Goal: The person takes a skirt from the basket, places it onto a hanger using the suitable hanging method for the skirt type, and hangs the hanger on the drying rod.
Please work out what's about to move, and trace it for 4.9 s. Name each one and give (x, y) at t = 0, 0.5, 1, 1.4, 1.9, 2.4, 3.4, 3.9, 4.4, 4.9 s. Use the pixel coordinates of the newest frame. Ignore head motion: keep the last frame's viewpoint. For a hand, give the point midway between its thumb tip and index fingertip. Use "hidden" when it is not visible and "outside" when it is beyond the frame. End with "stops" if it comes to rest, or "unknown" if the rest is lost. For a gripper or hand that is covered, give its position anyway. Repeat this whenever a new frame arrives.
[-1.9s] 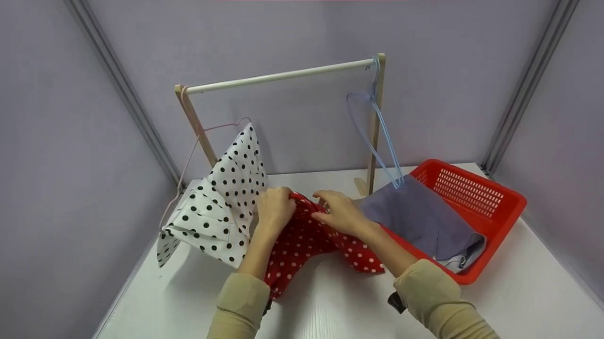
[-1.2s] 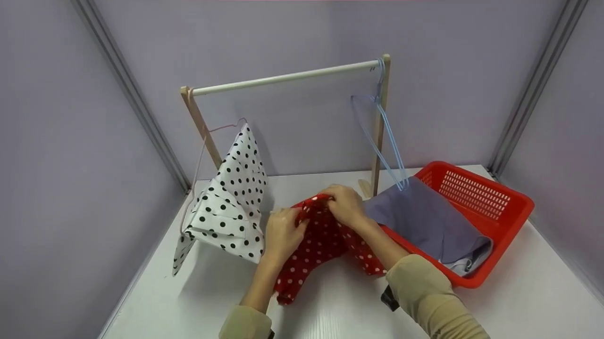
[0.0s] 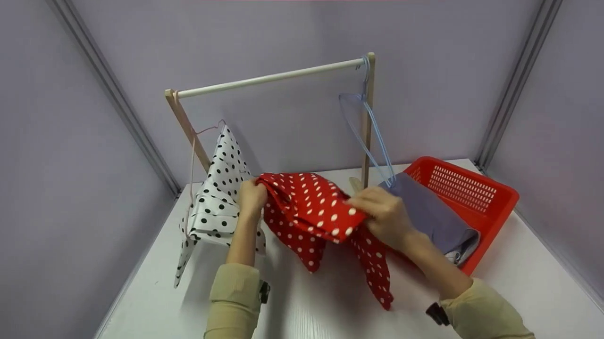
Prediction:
red polka-dot skirt: (316, 215) (312, 230) (312, 245) (318, 241) (317, 240) (308, 242) (308, 253) (315, 244) stops
left hand: (264, 186) (285, 170) (255, 213) (272, 199) (292, 184) (276, 197) (281, 198) (271, 193) (258, 198) (260, 199)
right hand: (349, 203) (304, 274) (296, 287) (302, 280) (289, 280) unknown

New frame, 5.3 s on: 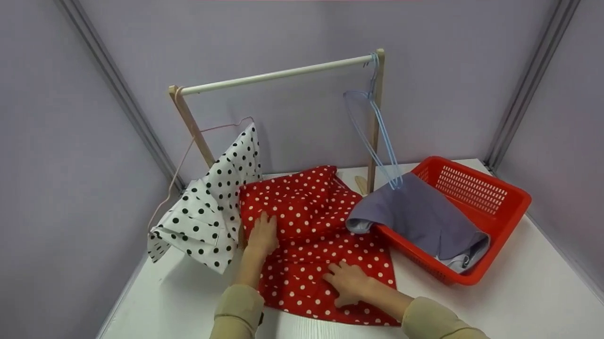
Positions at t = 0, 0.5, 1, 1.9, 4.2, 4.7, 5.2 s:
red polka-dot skirt: (316, 245) (311, 257) (312, 258) (315, 260) (303, 264) stops
left hand: (274, 228) (286, 266) (294, 268) (312, 277) (401, 189) (384, 183) (373, 185)
right hand: (327, 294) (331, 298) (341, 296) (351, 289) (358, 279) (358, 286) (356, 287)

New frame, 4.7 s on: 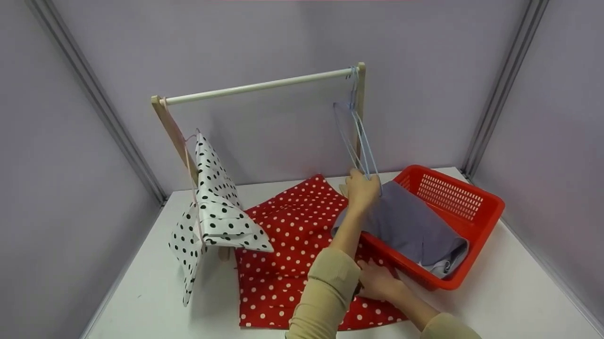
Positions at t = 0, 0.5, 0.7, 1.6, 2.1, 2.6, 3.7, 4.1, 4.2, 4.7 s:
red polka-dot skirt: (294, 252) (294, 252) (294, 252) (294, 252) (314, 257) (315, 254) (311, 223) (308, 221) (308, 220) (312, 210)
light blue wire hanger: (357, 137) (348, 134) (340, 126) (284, 208) (262, 229) (247, 232) (245, 227) (242, 230) stops
left hand: (369, 177) (358, 181) (352, 172) (289, 262) (272, 278) (262, 279) (256, 278) (252, 281) stops
right hand: (354, 283) (352, 285) (355, 286) (355, 286) (313, 299) (271, 310) (320, 217) (324, 211) (325, 210) (331, 202)

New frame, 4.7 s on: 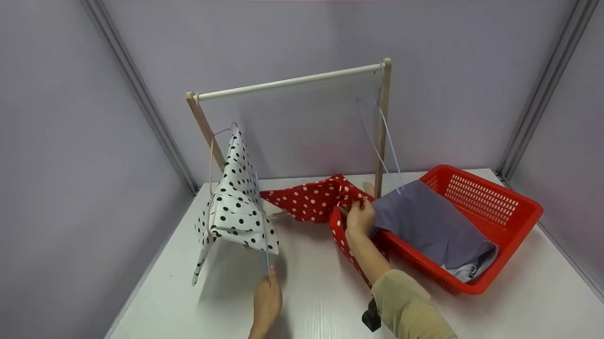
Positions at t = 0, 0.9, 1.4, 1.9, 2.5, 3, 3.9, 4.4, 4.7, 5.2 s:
red polka-dot skirt: (332, 205) (333, 222) (328, 242) (319, 240) (321, 236) (321, 236) (322, 237) (324, 247) (331, 247) (349, 228)
light blue wire hanger: (262, 224) (304, 219) (313, 218) (323, 225) (328, 229) (327, 227) (340, 225) (345, 218) (347, 214) (349, 188)
left hand: (273, 273) (320, 265) (322, 278) (304, 252) (304, 235) (298, 217) (276, 223) (287, 263) (300, 273) (329, 238)
right hand: (352, 199) (316, 243) (316, 222) (314, 204) (319, 208) (323, 208) (339, 206) (338, 196) (337, 194) (332, 173)

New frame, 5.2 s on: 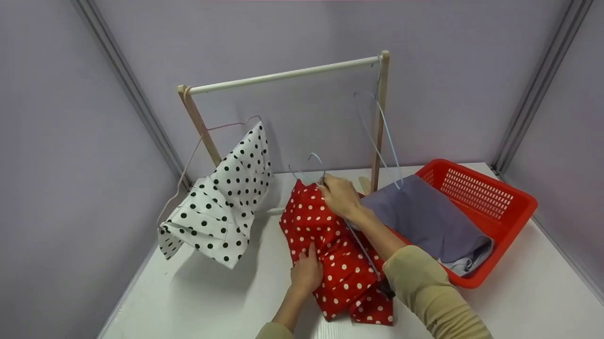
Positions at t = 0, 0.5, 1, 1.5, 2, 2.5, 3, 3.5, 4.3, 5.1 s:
red polka-dot skirt: (332, 250) (328, 242) (318, 262) (316, 269) (317, 264) (315, 257) (326, 251) (309, 251) (301, 248) (285, 207)
light blue wire hanger: (335, 207) (324, 202) (312, 220) (319, 222) (328, 220) (335, 219) (343, 212) (335, 226) (300, 231) (268, 180)
left hand: (314, 254) (312, 246) (268, 217) (270, 217) (263, 214) (264, 213) (295, 235) (330, 265) (313, 268) (280, 215)
right hand: (319, 188) (312, 189) (307, 206) (313, 211) (328, 208) (331, 204) (336, 194) (330, 203) (364, 231) (379, 258)

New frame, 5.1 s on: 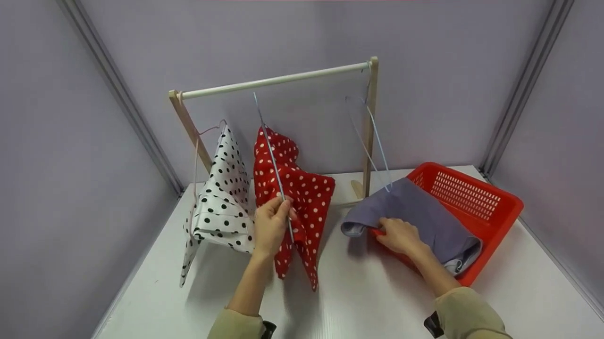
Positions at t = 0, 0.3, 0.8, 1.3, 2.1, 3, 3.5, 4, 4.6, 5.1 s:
red polka-dot skirt: (293, 196) (283, 185) (273, 187) (263, 193) (256, 201) (254, 197) stops
light blue wire hanger: (276, 171) (263, 153) (240, 151) (222, 154) (213, 156) stops
left hand: (290, 203) (275, 181) (251, 178) (230, 183) (204, 192) (205, 185) (292, 204) (339, 225) (358, 225) (358, 229)
right hand: (377, 233) (378, 234) (376, 233) (376, 233) (379, 237) (379, 234) (387, 239) (414, 265) (425, 273) (427, 274)

